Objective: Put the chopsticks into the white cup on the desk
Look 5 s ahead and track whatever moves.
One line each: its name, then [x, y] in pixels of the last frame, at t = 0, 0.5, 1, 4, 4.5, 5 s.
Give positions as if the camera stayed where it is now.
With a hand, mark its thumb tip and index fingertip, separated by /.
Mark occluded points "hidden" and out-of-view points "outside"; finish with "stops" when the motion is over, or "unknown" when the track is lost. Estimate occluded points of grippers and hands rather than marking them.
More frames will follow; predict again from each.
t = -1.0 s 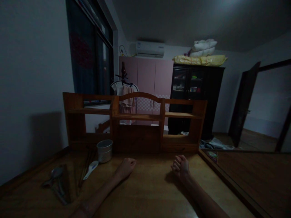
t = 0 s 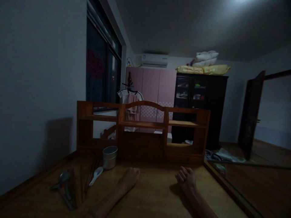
white ceramic spoon: [96, 176] [96, 176] [96, 176] [84, 165] [136, 185] [139, 183]
pair of metal spoons: [64, 188] [64, 188] [64, 188] hidden hidden [147, 170]
wooden chopsticks: [81, 184] [81, 184] [81, 184] [83, 158] [141, 172] [147, 181]
wooden chopsticks: [90, 174] [90, 174] [90, 174] [86, 156] [144, 176] [149, 181]
right hand: [184, 167]/[187, 175] [185, 167]/[189, 174] [185, 167]/[188, 173] [185, 168]/[187, 175] [185, 167]/[188, 176] [175, 166]/[179, 178]

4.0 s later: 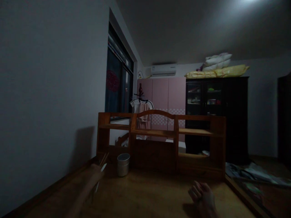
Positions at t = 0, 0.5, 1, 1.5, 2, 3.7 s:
white ceramic spoon: [103, 169] [147, 194] [150, 195] [151, 199] [150, 195] [150, 198]
pair of metal spoons: hidden hidden [158, 180] [154, 180] [145, 185] [145, 183]
wooden chopsticks: [102, 162] [153, 181] [159, 191] [146, 200] [145, 192] [141, 202]
wooden chopsticks: [105, 161] [155, 186] [161, 192] [149, 197] [148, 190] [144, 199]
left hand: [109, 162]/[104, 163] [154, 198]/[153, 184] [156, 197]/[157, 188] [154, 194]/[155, 182] [151, 190]/[150, 176] [148, 191]/[147, 177]
right hand: [199, 182]/[203, 191] [199, 181]/[204, 191] [188, 178]/[192, 192] [183, 180]/[188, 193] [182, 180]/[187, 192] [181, 182]/[186, 193]

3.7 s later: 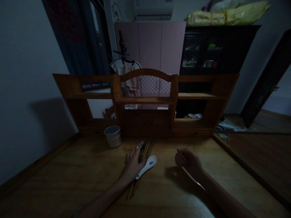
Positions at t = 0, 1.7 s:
pair of metal spoons: [140, 151] [136, 159]
wooden chopsticks: [138, 167] [131, 172]
left hand: [144, 159]/[142, 146] [122, 136]/[112, 132]

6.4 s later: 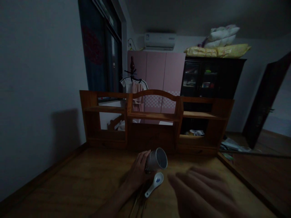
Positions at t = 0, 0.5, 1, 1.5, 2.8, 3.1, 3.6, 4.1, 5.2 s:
white cup: [156, 160] [165, 156] [181, 160] [184, 159] [188, 162] stops
wooden chopsticks: hidden hidden [139, 193] [139, 193] [139, 193] [143, 177] [145, 144] [185, 162] [176, 163]
left hand: [154, 170]/[152, 152] [158, 175]/[154, 154] [150, 169]/[147, 168] [148, 169]/[147, 167] [149, 173]/[148, 172] [147, 171]/[146, 170] [148, 156]/[147, 154] unknown

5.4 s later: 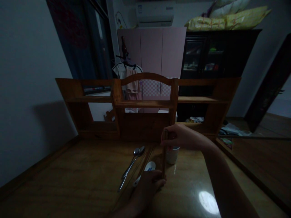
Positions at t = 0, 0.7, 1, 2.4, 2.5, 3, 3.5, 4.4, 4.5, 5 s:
wooden chopsticks: [164, 154] [161, 155] [164, 156] [162, 157] [162, 157] [161, 155] [161, 153] [175, 126] [183, 118] [175, 134]
left hand: [165, 181]/[167, 181] [165, 180]/[167, 178] [165, 182]/[166, 180] [164, 183]/[167, 182] [164, 183]/[166, 181] [165, 182]/[166, 182] [166, 182]/[167, 183] [166, 178]/[166, 170] [165, 176]/[166, 170] [166, 178]/[167, 181]
right hand: [163, 145]/[164, 144] [161, 148]/[162, 148] [167, 149]/[164, 148] [162, 150]/[162, 150] [162, 150]/[162, 150] [161, 149]/[161, 149] [160, 147]/[160, 147] [182, 118]/[179, 119] [189, 113]/[186, 114] [175, 127]/[176, 129]

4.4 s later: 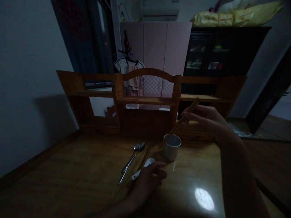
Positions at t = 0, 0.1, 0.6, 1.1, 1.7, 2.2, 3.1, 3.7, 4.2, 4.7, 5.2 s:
white cup: [171, 148] [171, 148] [171, 148] [174, 152] [176, 156] stops
wooden chopsticks: [180, 122] [188, 115] [177, 131] [179, 135] [175, 136] stops
wooden chopsticks: [141, 164] [141, 164] [141, 164] [141, 164] [141, 164] [141, 164] [141, 164] [144, 171] [144, 168] [140, 161] [139, 153]
left hand: [166, 174]/[166, 167] [165, 172]/[166, 167] [166, 175]/[167, 177] [167, 177]/[169, 180] [168, 177]/[169, 180] [159, 164]/[161, 168] [143, 152]/[142, 150] [147, 156]/[147, 155] [150, 159]/[147, 155] [140, 158]/[141, 147] [140, 150]/[142, 150]
right hand: [186, 115]/[182, 117] [194, 110]/[190, 111] [177, 124]/[177, 127] [178, 128]/[180, 131] [174, 132]/[175, 133] [174, 131]/[176, 135] [194, 109]/[189, 115] stops

